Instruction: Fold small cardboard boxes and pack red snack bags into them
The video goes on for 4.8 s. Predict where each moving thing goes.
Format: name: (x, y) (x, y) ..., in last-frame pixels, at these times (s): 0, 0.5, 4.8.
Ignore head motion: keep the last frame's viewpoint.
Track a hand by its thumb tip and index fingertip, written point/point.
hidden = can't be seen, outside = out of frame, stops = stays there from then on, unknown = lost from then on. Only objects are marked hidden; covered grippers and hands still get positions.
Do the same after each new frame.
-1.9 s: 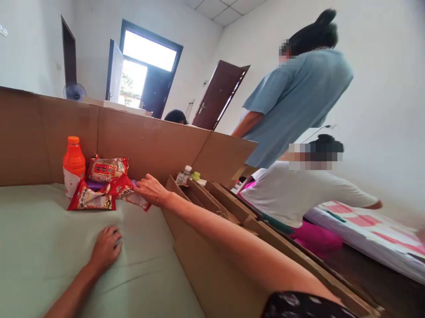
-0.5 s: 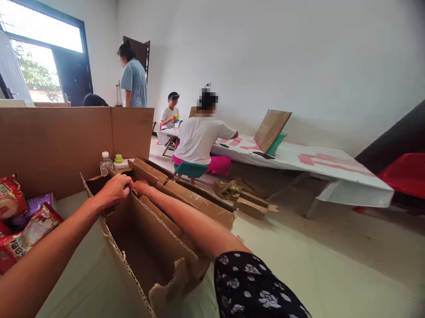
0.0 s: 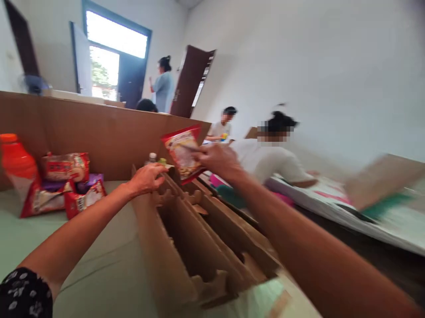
red snack bag: (184, 154) (54, 221) (62, 190)
small cardboard box: (151, 185) (52, 219) (52, 219)
left hand: (164, 186)/(165, 178) (69, 245)/(68, 237) (73, 255)/(73, 246)
right hand: (192, 156)/(192, 160) (63, 212)/(66, 214) (149, 176)/(163, 192)

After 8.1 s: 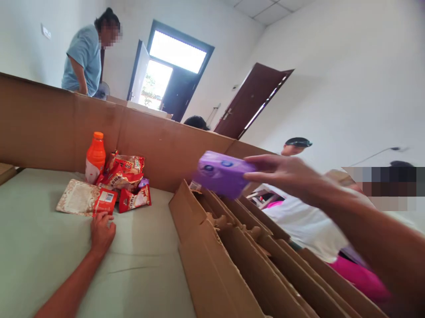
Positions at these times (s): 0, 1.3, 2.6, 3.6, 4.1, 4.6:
purple tissue pack: (224, 174) (129, 214) (125, 217) (125, 217) (121, 216) hidden
small cardboard box: (222, 274) (222, 274) (222, 274) (97, 299) (81, 302) (84, 295)
left hand: (115, 218)/(111, 212) (86, 216)/(84, 209) outside outside/(35, 261) outside/(7, 269) outside/(26, 259)
right hand: (240, 171)/(237, 164) (132, 224)/(136, 217) (249, 294)/(254, 275) outside (127, 227)/(118, 202) unknown

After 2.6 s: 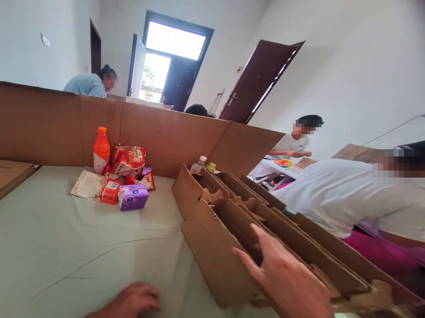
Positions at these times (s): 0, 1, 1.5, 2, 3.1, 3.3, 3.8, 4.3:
purple tissue pack: (133, 197) (133, 197) (128, 199) hidden (89, 235) (89, 235) hidden hidden
small cardboard box: (222, 249) (113, 262) (100, 263) (100, 259) (101, 252) (98, 251) (96, 251) (104, 257)
left hand: outside/(156, 303) (71, 288)/(64, 229) (47, 293)/(45, 235) (60, 281)/(58, 227) (58, 271)/(56, 235) (61, 259)/(57, 231) (61, 256)/(73, 239) (59, 308)/(73, 258)
right hand: (236, 245)/(242, 232) (114, 286)/(109, 279) (134, 208)/(125, 188) unknown

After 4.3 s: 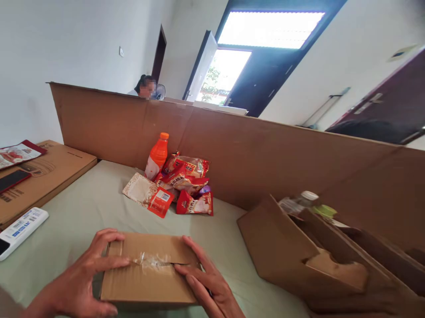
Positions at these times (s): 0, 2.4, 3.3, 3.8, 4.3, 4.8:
red snack bag: (195, 203) (195, 203) (195, 203) (198, 197) (268, 193) (165, 263)
small cardboard box: (151, 268) hidden (85, 144) stops
small cardboard box: (296, 250) (298, 240) (207, 281) (182, 272) (165, 265) (161, 262)
right hand: (188, 278)/(174, 266) (300, 252)/(290, 249) outside (219, 205)/(211, 199) (272, 204)/(273, 205) (201, 275)/(195, 280)

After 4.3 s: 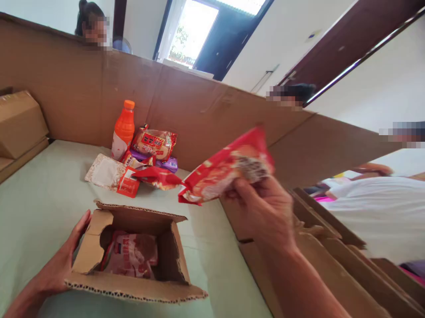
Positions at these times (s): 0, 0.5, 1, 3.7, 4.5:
red snack bag: (226, 168) (132, 254) (121, 247) hidden hidden
small cardboard box: (133, 254) (127, 256) (135, 254) outside outside
left hand: (93, 271)/(82, 213) (97, 278)/(90, 212) (99, 282)/(93, 214) outside (128, 199)/(125, 187)
right hand: (228, 178)/(228, 178) (167, 259)/(161, 265) (132, 246)/(127, 247) (147, 255)/(141, 246) (145, 257)/(138, 244)

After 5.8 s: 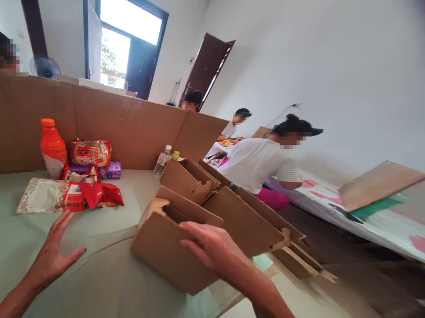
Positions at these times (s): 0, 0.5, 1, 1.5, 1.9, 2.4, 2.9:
red snack bag: (102, 195) (102, 195) (92, 199) (134, 173) (63, 277) (41, 317) (57, 298)
small cardboard box: (178, 240) (92, 295) (63, 298) (54, 289) (54, 293) (66, 287) (57, 283)
left hand: (80, 243)/(72, 214) outside/(40, 258) outside outside outside outside/(15, 267) outside
right hand: (183, 239)/(175, 233) outside (101, 211)/(93, 191) (131, 178)/(132, 162) (74, 268)/(60, 270) (61, 313)/(54, 292) (98, 288)/(92, 272)

